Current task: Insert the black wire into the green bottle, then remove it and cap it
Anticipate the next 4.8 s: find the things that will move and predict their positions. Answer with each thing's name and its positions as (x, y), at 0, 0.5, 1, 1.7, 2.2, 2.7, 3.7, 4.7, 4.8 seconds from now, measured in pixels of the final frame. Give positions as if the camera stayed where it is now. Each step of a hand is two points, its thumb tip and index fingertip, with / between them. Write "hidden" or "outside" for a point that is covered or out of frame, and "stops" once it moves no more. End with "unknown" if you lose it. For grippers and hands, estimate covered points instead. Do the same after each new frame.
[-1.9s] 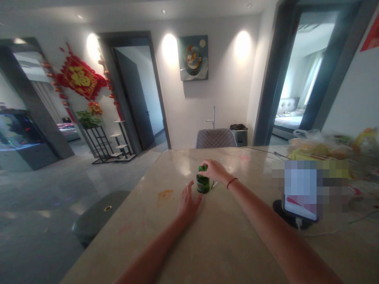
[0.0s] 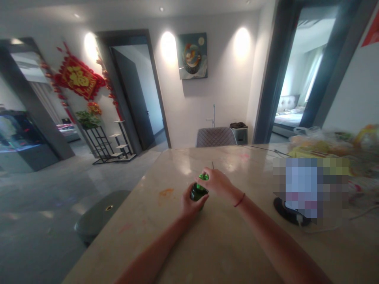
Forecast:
green glass bottle: (198, 192) (199, 184) (198, 186) (197, 191) (199, 191) stops
green bottle cap: (204, 177) (208, 168) (204, 171) (203, 177) (208, 175) (210, 176) (211, 179) (238, 182) (240, 184)
left hand: (207, 195)/(200, 184) (194, 180)/(198, 178) (190, 178)/(202, 183) (189, 185)/(199, 187) stops
right hand: (196, 179)/(203, 178) (202, 167)/(205, 168) (204, 172)/(207, 162) (205, 171)/(204, 170) (206, 179)/(204, 164) (205, 179)/(203, 168) (218, 182)/(208, 177) (241, 190)/(239, 184) (244, 193)/(242, 188)

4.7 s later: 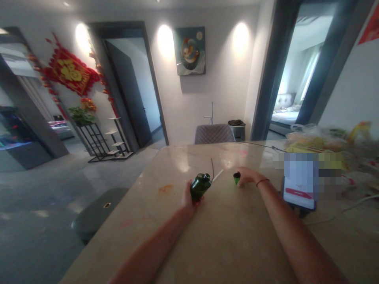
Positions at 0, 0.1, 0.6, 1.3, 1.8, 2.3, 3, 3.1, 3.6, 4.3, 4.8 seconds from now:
green bottle cap: (237, 177) (239, 179) (244, 181) stops
thin black wire: (213, 168) (213, 168) (213, 168) (213, 168) (213, 168) (213, 168) (219, 175) (222, 170) stops
short white stick: (218, 175) (218, 175) (218, 175) hidden hidden (216, 179) (215, 169) (219, 180) (218, 179) (210, 163) (206, 172)
left hand: (192, 180)/(201, 183) (192, 180)/(201, 184) (192, 180)/(201, 184) (192, 180)/(200, 180) (189, 181)/(193, 178) (190, 181)/(194, 180) (194, 182)/(196, 182) (194, 182)/(196, 182) stops
right hand: (240, 185)/(237, 180) (243, 188)/(241, 183) (226, 174)/(222, 164) (205, 187)/(202, 173) (202, 182)/(208, 173) (218, 180)/(215, 181) (221, 159)/(219, 160) (220, 158)/(218, 159) (221, 178)/(219, 177) (211, 156)/(213, 156) (206, 170)/(205, 171)

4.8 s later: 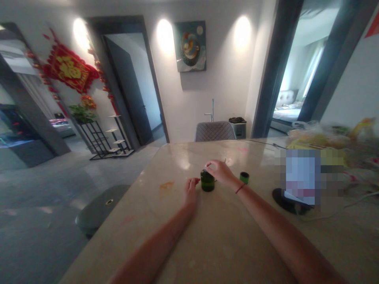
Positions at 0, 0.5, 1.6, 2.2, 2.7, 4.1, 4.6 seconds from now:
thin black wire: (225, 162) (225, 162) hidden (224, 153) (231, 144) (215, 156) (213, 156)

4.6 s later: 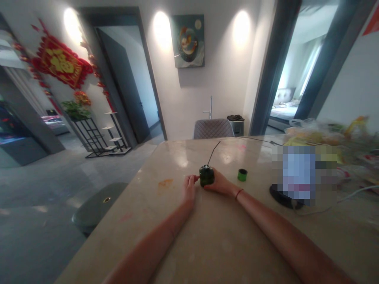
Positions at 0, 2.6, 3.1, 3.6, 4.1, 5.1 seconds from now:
green glass bottle: (207, 177) (205, 166) (205, 167) (204, 167) (204, 160) (202, 157)
thin black wire: (213, 153) (208, 150) (201, 151) (197, 149) (197, 142) (196, 140)
right hand: (205, 186)/(206, 171) (205, 176)/(209, 161) (203, 176)/(208, 161) (204, 177)/(209, 163) (203, 168)/(208, 162) (202, 166)/(209, 161)

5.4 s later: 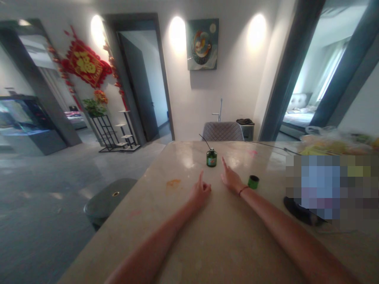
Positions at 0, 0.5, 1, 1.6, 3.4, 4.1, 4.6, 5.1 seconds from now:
green glass bottle: (211, 159) (211, 159) (211, 159) (211, 159) (211, 159) (211, 159) (211, 159) (214, 179)
green bottle cap: (253, 181) (253, 181) (253, 181) (253, 181) (248, 174) (215, 142) (212, 148) (215, 164)
thin black wire: (205, 141) (205, 141) (205, 141) (209, 139) (238, 185) stops
left hand: (210, 186)/(203, 171) (207, 189)/(211, 174) (210, 188)/(209, 192) (209, 189)/(211, 189) (208, 187)/(210, 188) (208, 188)/(209, 189) (208, 188)/(209, 189) (212, 189)/(207, 177)
right hand: (223, 174)/(223, 158) (233, 184)/(223, 171) (211, 151)/(214, 148) (210, 146)/(209, 147) (246, 175)/(244, 170) (210, 147)/(215, 142) (207, 153)/(211, 148) (212, 173)/(211, 167)

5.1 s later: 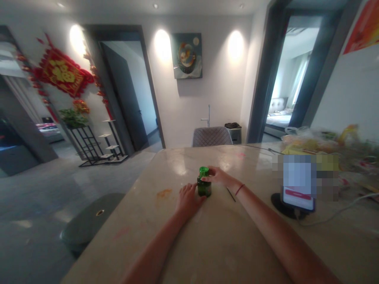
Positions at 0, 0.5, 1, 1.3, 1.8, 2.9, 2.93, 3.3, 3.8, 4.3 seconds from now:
thin black wire: (231, 194) (231, 194) (231, 194) (231, 194) (231, 194) (231, 194) (231, 194) (231, 194) (219, 185) (220, 184)
short white stick: (241, 197) (241, 197) (241, 197) (241, 197) hidden (243, 199) (242, 197) (225, 182) (219, 177) (220, 176)
left hand: (204, 196)/(198, 184) (206, 197)/(200, 186) (206, 196)/(199, 185) (206, 196)/(199, 185) (207, 199)/(201, 187) (204, 197)/(205, 195) (204, 198)/(205, 195) (205, 199)/(205, 188) stops
right hand: (202, 180)/(202, 174) (204, 178)/(202, 176) (219, 159)/(211, 166) (209, 176)/(206, 164) (201, 182)/(203, 168) (237, 192)/(236, 192) (237, 191)/(236, 192) (227, 184)/(225, 183) (223, 182)/(221, 181) (221, 180)/(222, 181)

